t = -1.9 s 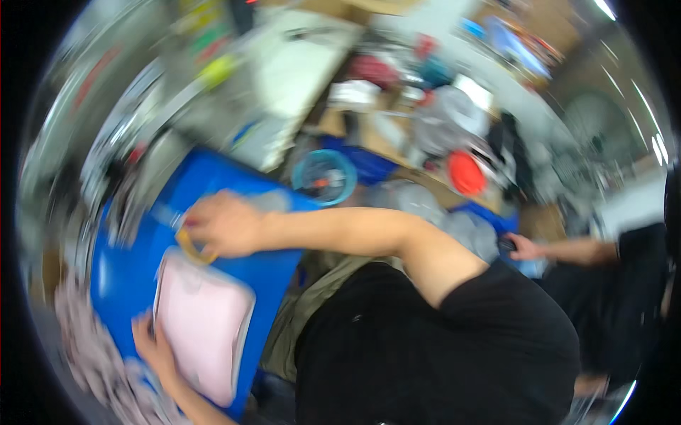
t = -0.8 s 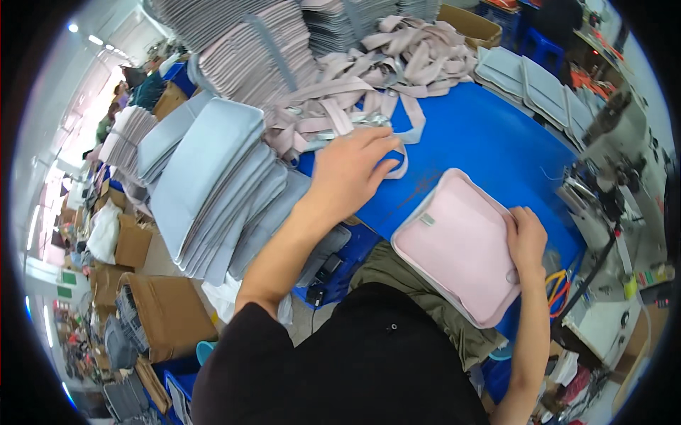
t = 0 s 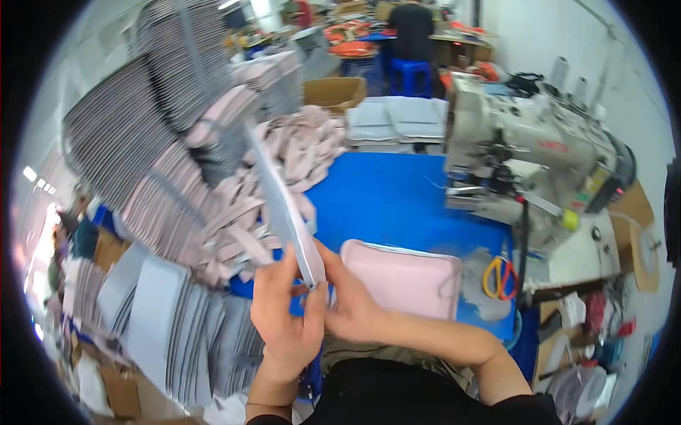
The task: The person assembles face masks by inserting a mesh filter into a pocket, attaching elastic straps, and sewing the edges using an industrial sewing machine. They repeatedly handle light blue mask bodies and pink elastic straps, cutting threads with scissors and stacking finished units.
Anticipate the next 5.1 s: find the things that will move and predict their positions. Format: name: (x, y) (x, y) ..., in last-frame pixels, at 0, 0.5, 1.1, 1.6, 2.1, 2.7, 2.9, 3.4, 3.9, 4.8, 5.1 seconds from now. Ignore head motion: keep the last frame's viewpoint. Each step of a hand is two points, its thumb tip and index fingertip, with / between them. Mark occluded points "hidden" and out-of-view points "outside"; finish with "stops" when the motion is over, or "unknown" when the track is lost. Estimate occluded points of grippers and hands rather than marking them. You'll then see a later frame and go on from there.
pink fabric pouch panel: (402, 283) (386, 244) (393, 252) (408, 259) (422, 274) (423, 279) (425, 273) hidden hidden hidden hidden
light blue-gray fabric panel: (285, 207) (393, 305) (394, 302) (406, 307) (414, 307) (413, 309) (414, 304) (412, 267) (422, 233) (424, 224) (429, 200)
left hand: (330, 288)/(296, 242) (365, 262)/(370, 249) (360, 252)/(359, 250) (370, 256)/(369, 255) (384, 269)/(379, 264) (388, 273)/(382, 268) (389, 262)/(384, 259) (414, 206)/(405, 202) (434, 180)/(438, 173) (429, 161)/(433, 142) (444, 247)/(455, 231)
right hand: (311, 301)/(310, 242) (398, 289)/(396, 275) (419, 270)/(423, 270) (437, 278)/(440, 276) (454, 296)/(468, 294) (456, 301)/(471, 298) (457, 300)/(471, 296) (441, 270)/(441, 277) (451, 234)/(447, 240) (455, 219)/(447, 221) (456, 202)/(450, 206)

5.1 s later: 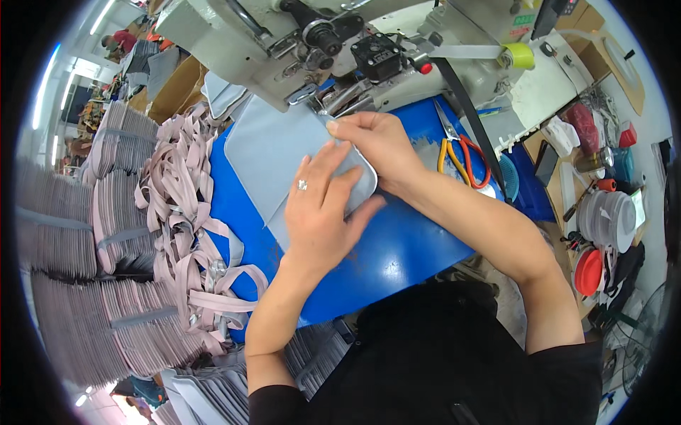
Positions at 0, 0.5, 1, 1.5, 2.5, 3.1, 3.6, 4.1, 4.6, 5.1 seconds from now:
pink fabric pouch panel: hidden (346, 146) (326, 161) (309, 175) (277, 179) (300, 199) (307, 197) (344, 199) (366, 199) (347, 180)
light blue-gray fabric panel: (289, 161) (295, 157) (261, 138) (251, 136) (262, 139) (267, 132) (250, 133) (260, 163) (275, 168) (279, 164)
left hand: (356, 191)/(352, 170) (342, 186)/(346, 180) (322, 141)/(329, 132) (313, 155)/(311, 147) (335, 198)/(335, 192) (255, 161)/(305, 133) (270, 161)/(301, 129) (302, 176)/(312, 132) (328, 164)/(322, 127) (331, 186)/(325, 145)
right hand: (334, 123)/(332, 129) (351, 169)/(354, 171) (329, 128)/(328, 132) (324, 123)/(330, 128) (319, 143)/(321, 141) (329, 148)/(325, 139) (326, 136)/(323, 132) (334, 146)/(327, 134) (335, 146)/(328, 132) (352, 164)/(338, 136)

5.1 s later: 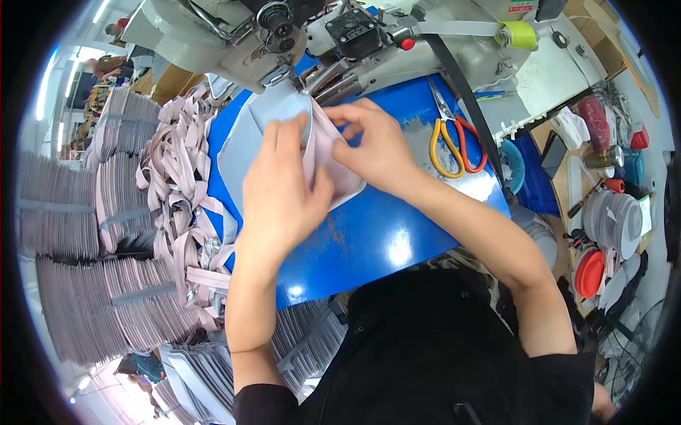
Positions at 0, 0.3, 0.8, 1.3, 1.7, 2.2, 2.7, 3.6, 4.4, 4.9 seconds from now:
pink fabric pouch panel: (330, 159) (346, 142) (299, 177) (266, 204) (247, 198) (273, 206) (272, 209) (278, 190) (275, 190) (289, 200)
light blue-gray fabric panel: (261, 143) (280, 162) (254, 144) (259, 139) (255, 135) (266, 152) (264, 151) (256, 130) (252, 117) (234, 133)
left hand: (311, 165)/(305, 124) (339, 184)/(344, 174) (314, 154)/(318, 131) (332, 175)/(315, 137) (310, 159)/(321, 126) (331, 164)/(328, 156) (331, 168)/(329, 161) (255, 164)/(290, 125) (249, 141)/(287, 112) (270, 140)/(288, 109)
right hand: (337, 144)/(324, 115) (353, 167)/(342, 155) (323, 127)/(317, 123) (323, 108)/(325, 104) (323, 117)/(326, 107) (333, 125)/(335, 111) (336, 127)/(335, 112) (317, 130)/(315, 117) (317, 119)/(314, 111) (314, 111)/(315, 111)

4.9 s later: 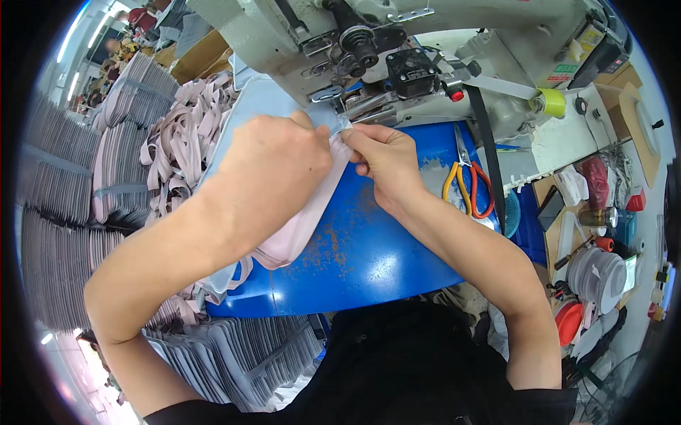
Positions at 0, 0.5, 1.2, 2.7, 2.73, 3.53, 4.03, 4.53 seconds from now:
pink fabric pouch panel: (303, 218) (359, 241) hidden hidden hidden (308, 182) (317, 162) (349, 130)
light blue-gray fabric panel: (261, 138) (284, 179) (319, 193) (275, 147) (271, 134) (291, 125) (262, 123) (248, 163)
left hand: (299, 155)/(322, 128) (341, 173)/(342, 144) (405, 244)/(391, 205) (348, 175)/(356, 159) (348, 170)/(357, 154) (274, 167)/(331, 142) (281, 153)/(317, 130) (325, 160)/(318, 150)
right hand: (344, 134)/(344, 133) (350, 135)/(346, 132) (392, 216)/(386, 187) (345, 149)/(338, 140) (349, 145)/(343, 137) (351, 152)/(353, 134) (343, 137)/(343, 131) (345, 137)/(343, 134)

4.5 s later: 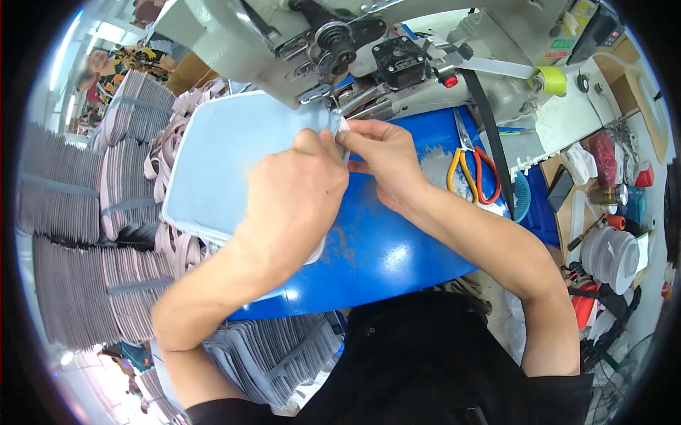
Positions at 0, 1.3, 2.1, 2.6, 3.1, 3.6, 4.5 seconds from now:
pink fabric pouch panel: (343, 127) (378, 183) (332, 169) (327, 172) (315, 159) hidden hidden
light blue-gray fabric panel: (245, 170) (296, 192) (284, 141) (268, 147) (238, 144) (230, 153) (264, 208)
left hand: (320, 161)/(313, 151) (363, 213)/(371, 199) (313, 163)/(325, 120) (293, 175)/(329, 144) (291, 150)/(316, 124) (308, 142)/(311, 126) (328, 150)/(326, 134)
right hand: (340, 134)/(338, 131) (377, 194)/(366, 184) (340, 141)/(339, 128) (346, 156)/(343, 139) (329, 138)/(336, 130) (338, 130)/(341, 129) (340, 127)/(339, 129)

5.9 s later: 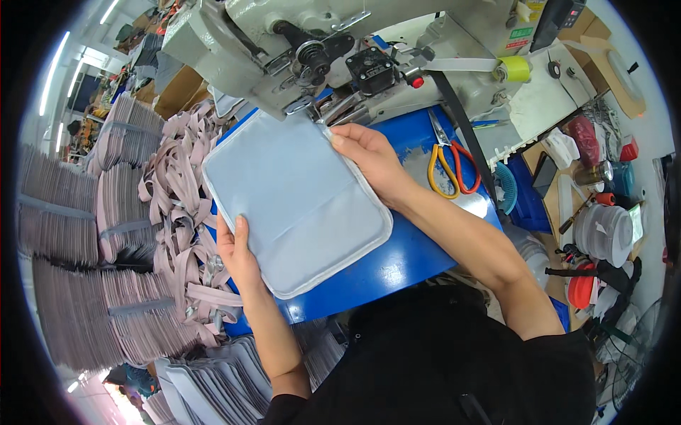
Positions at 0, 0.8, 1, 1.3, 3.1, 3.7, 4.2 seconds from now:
scissors with yellow and red handles: (449, 158) (449, 158) (449, 158) (449, 158) (449, 158) (450, 158) (346, 195)
light blue-gray fabric panel: (296, 200) (279, 199) (287, 197) (294, 195) (258, 179) (257, 207) (259, 209)
left hand: (241, 217)/(232, 199) (227, 219)/(223, 204) (240, 228)/(231, 212) (259, 241)/(241, 219) (250, 206)/(234, 193) (240, 244)/(229, 230) (239, 243)/(230, 230)
right hand: (334, 139)/(323, 138) (384, 113)/(387, 124) (344, 186)/(351, 173) (363, 191)/(355, 171) unknown

